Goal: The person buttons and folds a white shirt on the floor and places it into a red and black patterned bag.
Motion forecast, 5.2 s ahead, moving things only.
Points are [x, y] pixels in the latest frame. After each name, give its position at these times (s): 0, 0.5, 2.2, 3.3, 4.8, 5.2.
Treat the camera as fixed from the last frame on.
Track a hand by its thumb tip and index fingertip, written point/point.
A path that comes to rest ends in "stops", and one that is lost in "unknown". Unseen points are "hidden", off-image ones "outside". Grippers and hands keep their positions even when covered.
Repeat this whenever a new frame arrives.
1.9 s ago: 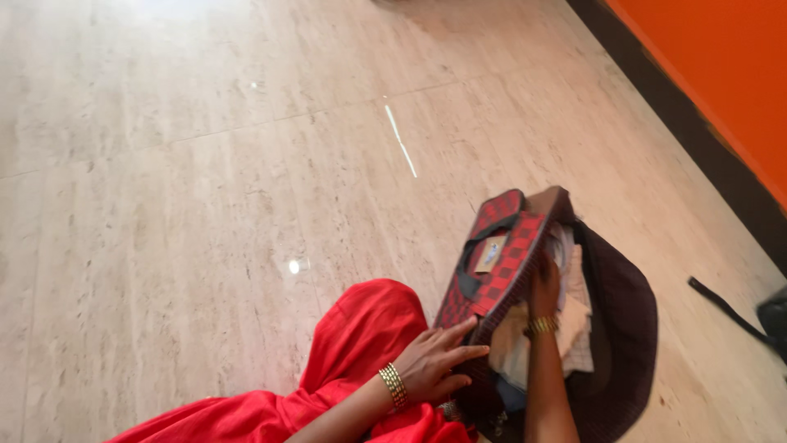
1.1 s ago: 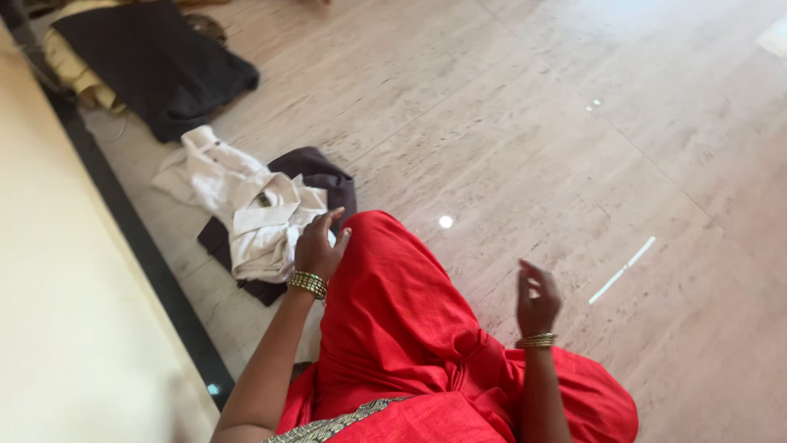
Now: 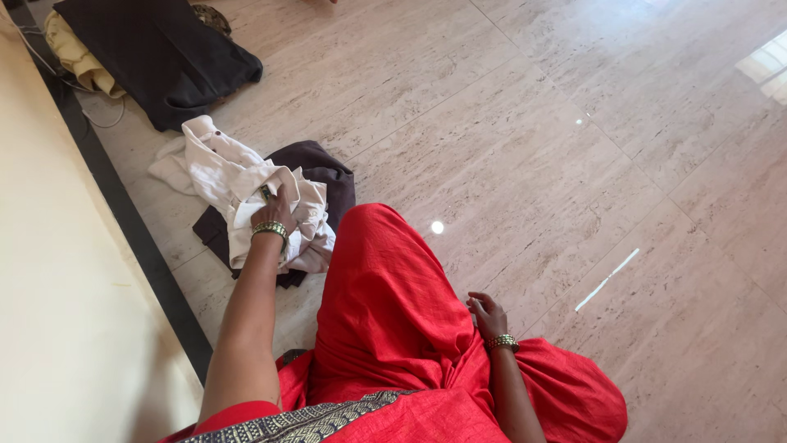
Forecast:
white long-sleeved collared shirt: [293, 215] [370, 155] [653, 273] [546, 217] [532, 222] [534, 217]
left hand: [293, 211]/[284, 193] [341, 154]/[349, 140] [531, 66]/[527, 41] [461, 310]/[458, 303] [473, 301]/[469, 297] [478, 293]/[475, 285]
right hand: [471, 296]/[468, 291] [463, 275]/[472, 256] unknown

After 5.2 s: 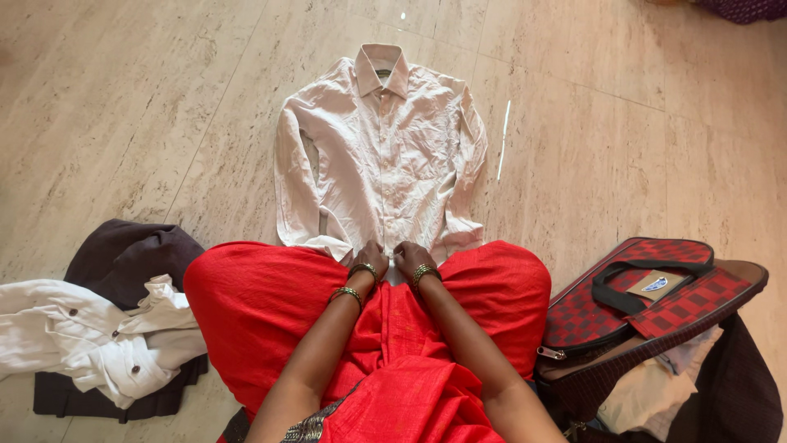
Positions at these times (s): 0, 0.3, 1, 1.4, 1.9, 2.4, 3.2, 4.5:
white long-sleeved collared shirt: [382, 160] [385, 162] [387, 162] [389, 167] [385, 173] [389, 174] [388, 174] [390, 183]
left hand: [385, 254]/[379, 248] [388, 257]/[382, 255] [394, 252]/[384, 253] [395, 265]/[391, 263] [391, 247]/[377, 250] [397, 248]/[390, 246] [394, 251]/[388, 249] [355, 265]/[336, 248]
right hand: [396, 254]/[397, 250] [392, 256]/[397, 253] [394, 249]/[395, 252] [399, 252]/[398, 261] [389, 263]/[391, 269] [403, 247]/[404, 241] [400, 254]/[402, 250] [442, 260]/[453, 234]

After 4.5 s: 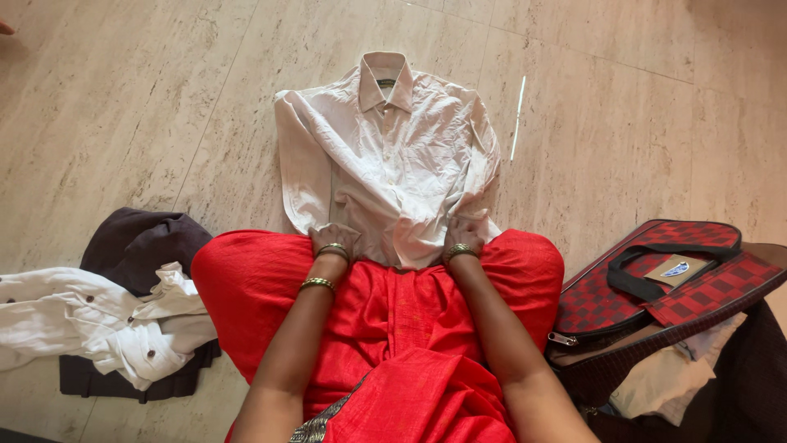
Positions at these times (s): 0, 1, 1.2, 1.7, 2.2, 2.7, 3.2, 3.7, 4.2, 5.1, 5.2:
white long-sleeved collared shirt: [393, 166] [396, 164] [395, 167] [395, 197] [394, 235] [393, 220] stops
left hand: [358, 250]/[339, 233] [398, 259]/[382, 223] [397, 260]/[393, 249] [318, 243]/[331, 239] [367, 280]/[363, 272] [378, 240]/[374, 230] [384, 250]/[375, 238] [382, 249]/[379, 239] [387, 243]/[380, 241] [394, 240]/[384, 250] [392, 242]/[384, 248]
right hand: [447, 244]/[458, 218] [467, 202]/[472, 180] [466, 227]/[468, 211] [509, 229]/[514, 217] [449, 295]/[443, 258] [383, 247]/[384, 241] [383, 262]/[387, 253] [383, 259]/[389, 252] [391, 247]/[396, 241] stops

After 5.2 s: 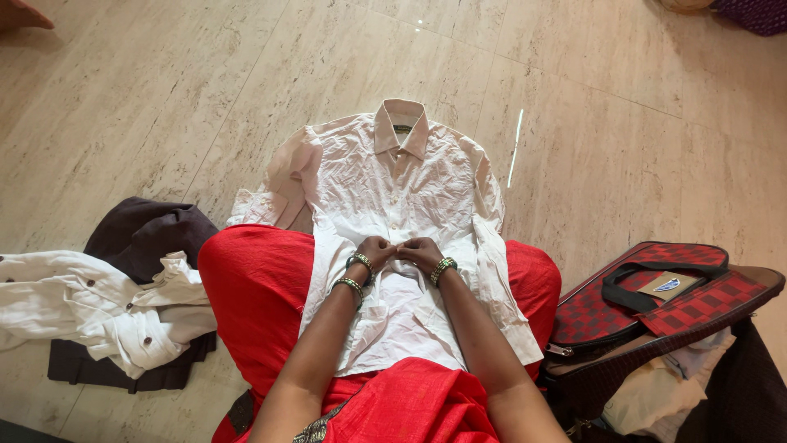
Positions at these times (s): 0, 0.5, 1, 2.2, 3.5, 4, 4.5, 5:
white long-sleeved collared shirt: [398, 226] [400, 227] [397, 226] [398, 228] [397, 249] stops
left hand: [397, 247]/[388, 254] [400, 253]/[393, 251] [394, 238]/[385, 235] [400, 239]/[392, 238] [398, 231]/[395, 231] [399, 232]/[394, 233] [398, 230]/[394, 226] [403, 236]/[402, 234]
right hand: [397, 249]/[395, 247] [403, 245]/[399, 248] [389, 253]/[395, 258] [407, 237]/[403, 239] [404, 232]/[402, 229] [404, 232]/[404, 232] [404, 236]/[401, 231] [408, 230]/[406, 230]

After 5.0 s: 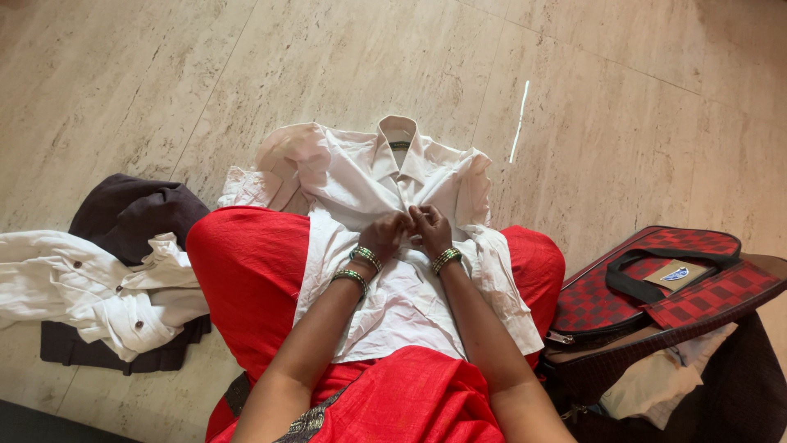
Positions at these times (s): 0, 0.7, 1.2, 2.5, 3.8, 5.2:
white long-sleeved collared shirt: [400, 240] [399, 249] [398, 252] [398, 255] [436, 154] [415, 180]
left hand: [404, 222]/[403, 220] [400, 217]/[390, 221] [400, 223]/[393, 222] [373, 200]/[377, 176] outside [390, 334]/[382, 327]
right hand: [409, 215]/[407, 215] [398, 227]/[400, 225] [404, 220]/[404, 219] [433, 232]/[441, 196] [614, 26]/outside [487, 274]/[496, 255]

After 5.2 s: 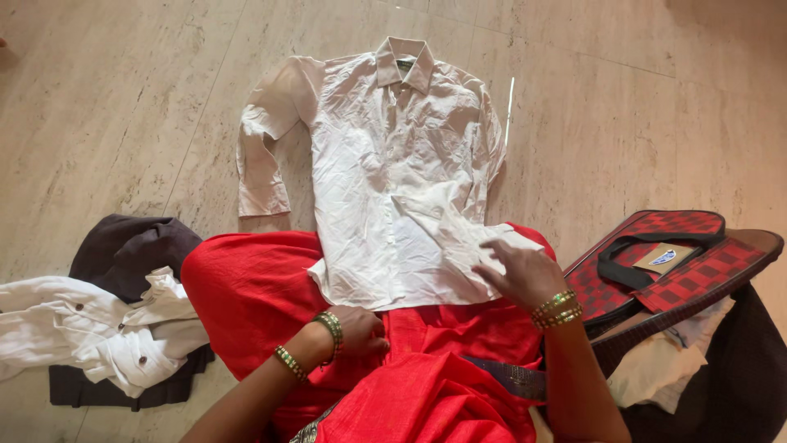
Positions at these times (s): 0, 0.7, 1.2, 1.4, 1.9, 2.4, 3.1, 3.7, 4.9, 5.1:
left hand: [387, 332]/[379, 326] [384, 247]/[383, 240] [396, 239]/[395, 236] [397, 241]/[398, 235] [398, 239]/[398, 231] [400, 241]/[399, 235] [402, 246]/[402, 240] [399, 242]/[400, 234] [401, 242]/[403, 225] [398, 237]/[397, 223]
right hand: [474, 262]/[482, 243] [419, 229]/[420, 209] [407, 238]/[409, 219] [406, 238]/[411, 218] [406, 241]/[410, 224] [412, 240]/[409, 232] [404, 253]/[407, 241] [401, 251]/[406, 242] [399, 234]/[413, 218] [399, 236]/[411, 228]

